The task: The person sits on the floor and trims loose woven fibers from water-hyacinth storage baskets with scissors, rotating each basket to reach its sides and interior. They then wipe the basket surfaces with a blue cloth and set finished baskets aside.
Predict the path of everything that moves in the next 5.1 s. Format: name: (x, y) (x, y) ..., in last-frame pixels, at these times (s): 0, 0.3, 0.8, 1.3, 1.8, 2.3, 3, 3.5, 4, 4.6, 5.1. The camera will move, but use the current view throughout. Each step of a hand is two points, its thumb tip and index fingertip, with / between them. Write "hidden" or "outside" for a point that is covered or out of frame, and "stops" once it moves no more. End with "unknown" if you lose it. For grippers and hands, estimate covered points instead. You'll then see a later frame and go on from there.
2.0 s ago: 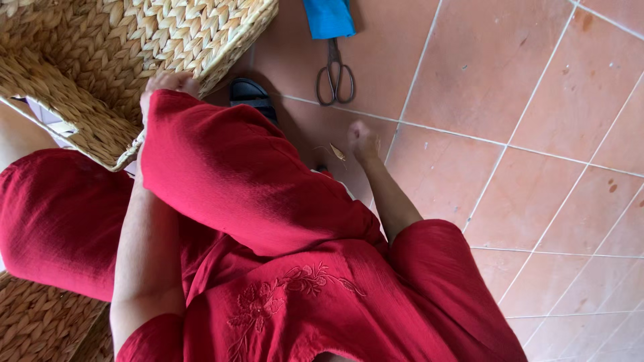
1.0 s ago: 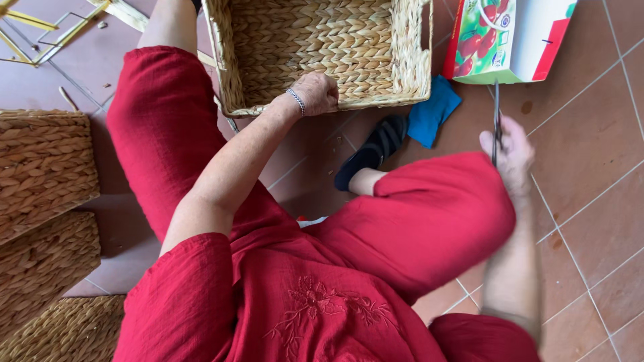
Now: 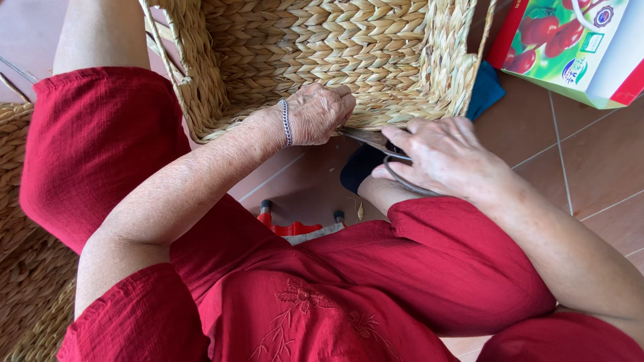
dark metal scissors: (385, 146) (384, 142) (398, 147) (510, 57) (477, 58) (456, 64) (496, 79) (503, 53) (502, 23) (445, 25) (445, 21)
left hand: (335, 124)/(341, 115) (340, 123)/(343, 115) (339, 112)/(339, 101) (408, 58)/(410, 60) (449, 55)/(437, 60) (449, 57)/(438, 62) (477, 6)/(471, 9) (466, 2)/(461, 7) (459, 12)/(466, 6) outside outside
right hand: (380, 177)/(387, 130) (378, 169)/(385, 125) (392, 169)/(401, 129) (506, 102)/(522, 37) (483, 57)/(493, 44) (463, 79)/(473, 71) (473, 119)/(501, 54) (522, 38)/(499, 78) (524, 9)/(487, 35) (445, 13)/(433, 44) (434, 6)/(425, 23)

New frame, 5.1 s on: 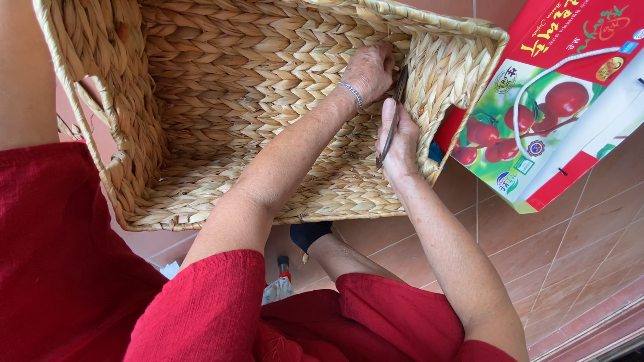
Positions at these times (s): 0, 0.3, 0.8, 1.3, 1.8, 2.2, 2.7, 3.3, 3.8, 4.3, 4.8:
dark metal scissors: (395, 111) (399, 127) (423, 149) (407, 115) (403, 120) (422, 97) (415, 96) (400, 100) (408, 176) (406, 189) (351, 176)
left hand: (392, 58)/(388, 57) (375, 69)/(380, 59) (379, 128)/(380, 123) (381, 113)/(379, 114) (379, 122)/(378, 119) (385, 111)/(380, 104) (384, 100)/(383, 95) (384, 99)/(384, 93) (353, 160)/(350, 158) (326, 148)/(328, 148) (294, 158)/(297, 157)
right hand: (389, 101)/(379, 107) (403, 131)/(389, 131) (422, 176)/(430, 134) (408, 119)/(420, 109) (409, 133)/(418, 138) (425, 102)/(443, 96) (416, 97)/(433, 92) (416, 116)/(421, 118) (417, 210)/(416, 166) (401, 234)/(410, 178) (353, 200)/(353, 162)

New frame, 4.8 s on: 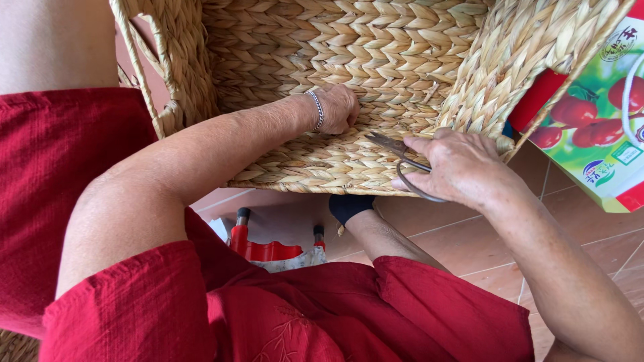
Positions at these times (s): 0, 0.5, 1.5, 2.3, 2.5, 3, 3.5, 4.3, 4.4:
rectangular woven water-hyacinth basket: (337, 55) (337, 55) (337, 55) (340, 46) (343, 39) (355, 35) (355, 46) stops
dark metal scissors: (404, 153) (378, 144) (350, 126) (281, 158) (281, 159) (300, 100) (236, 45) (224, 56) (219, 54)
left hand: (342, 128)/(346, 128) (333, 126)/(340, 127) (256, 55)/(269, 60) (206, 145)/(202, 137) (206, 152)/(200, 140) (200, 168)/(200, 159) outside outside outside
right hand: (404, 180)/(408, 137) (368, 174)/(377, 139) (345, 166)/(346, 111) (291, 202)/(275, 140) (290, 203)/(276, 140) (289, 122)/(290, 93) (221, 36)/(215, 45) (212, 59)/(205, 58) (202, 51)/(194, 49)

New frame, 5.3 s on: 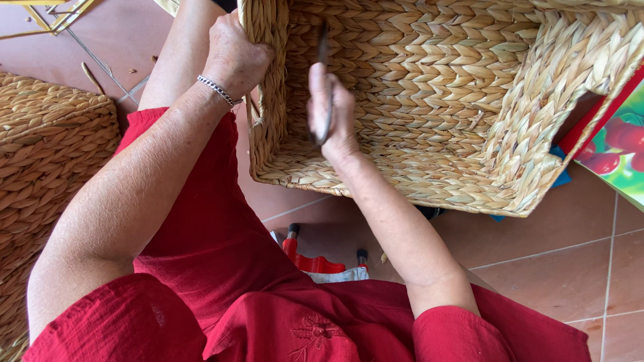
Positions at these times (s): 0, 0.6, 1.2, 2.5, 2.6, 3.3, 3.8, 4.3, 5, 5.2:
rectangular woven water-hyacinth basket: (404, 84) (406, 81) (407, 82) (403, 73) (402, 73) (400, 81) (393, 94) stops
dark metal scissors: (324, 80) (364, 32) (356, 33) (437, 30) (437, 31) (459, 82) (549, 143) (475, 178) (411, 197) (400, 196)
left hand: (266, 41)/(268, 26) (273, 38)/(268, 5) (274, 39)/(267, 6) (268, 29)/(260, 12) (268, 32)/(254, 19) (284, 56)/(281, 56) (296, 79)/(303, 75) (361, 174)/(362, 175) (366, 168)/(370, 161) (365, 168)/(366, 162)
right hand: (317, 73)/(315, 94) (354, 45)/(368, 23) (354, 48)/(367, 25) (431, 52)/(456, 21) (433, 50)/(464, 18) (450, 116)/(478, 89) (523, 162)/(549, 126) (462, 208)/(478, 167) (408, 236)/(412, 176) (399, 235)/(402, 177)

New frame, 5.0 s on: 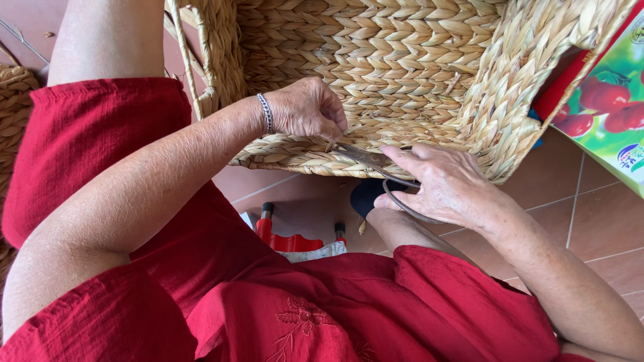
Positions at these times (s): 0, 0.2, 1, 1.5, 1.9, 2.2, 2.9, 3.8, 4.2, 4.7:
dark metal scissors: (382, 166) (372, 165) (372, 162) (374, 166) (361, 170) (357, 168) (552, 144) (561, 172) (567, 156) (587, 138)
left hand: (336, 137)/(340, 129) (334, 138)/(335, 131) (276, 121)/(279, 119) (310, 149)/(307, 149) (315, 150)/(310, 140) (310, 131)/(305, 132) (348, 157)/(350, 154) (399, 157)/(393, 150) (400, 151)/(399, 144) (460, 127)/(461, 122)
right hand: (380, 206)/(383, 143) (371, 206)/(373, 145) (377, 199)/(359, 141) (382, 209)/(362, 145) (375, 198)/(350, 150) (366, 200)/(350, 155) (515, 190)/(560, 110) (529, 207)/(553, 139) (585, 202)/(557, 145) (609, 159)/(569, 138)

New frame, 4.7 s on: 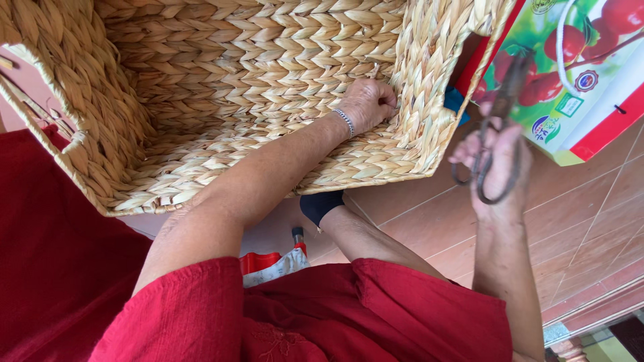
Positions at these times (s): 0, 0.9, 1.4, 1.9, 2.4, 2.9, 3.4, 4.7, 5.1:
rectangular woven water-hyacinth basket: (257, 68) (253, 56) (258, 49) (255, 46) (251, 49) (251, 49) (251, 49) outside outside
dark metal scissors: (500, 113) (469, 100) (487, 61) (484, 55) (537, 46) (404, 30) outside (636, 85) (514, 99)
left hand: (393, 112)/(393, 106) (403, 72)/(404, 73) (427, 42)/(424, 42) (428, 35)/(422, 35) outside outside outside outside (33, 148)/outside
right hand: (520, 131)/(486, 113) (464, 102)/(445, 93) (498, 58)/(468, 38) (495, 57)/(466, 42) (527, 55)/(526, 24) (368, 38)/(413, 43) outside (619, 68)/(614, 65) (489, 94)/(508, 87)

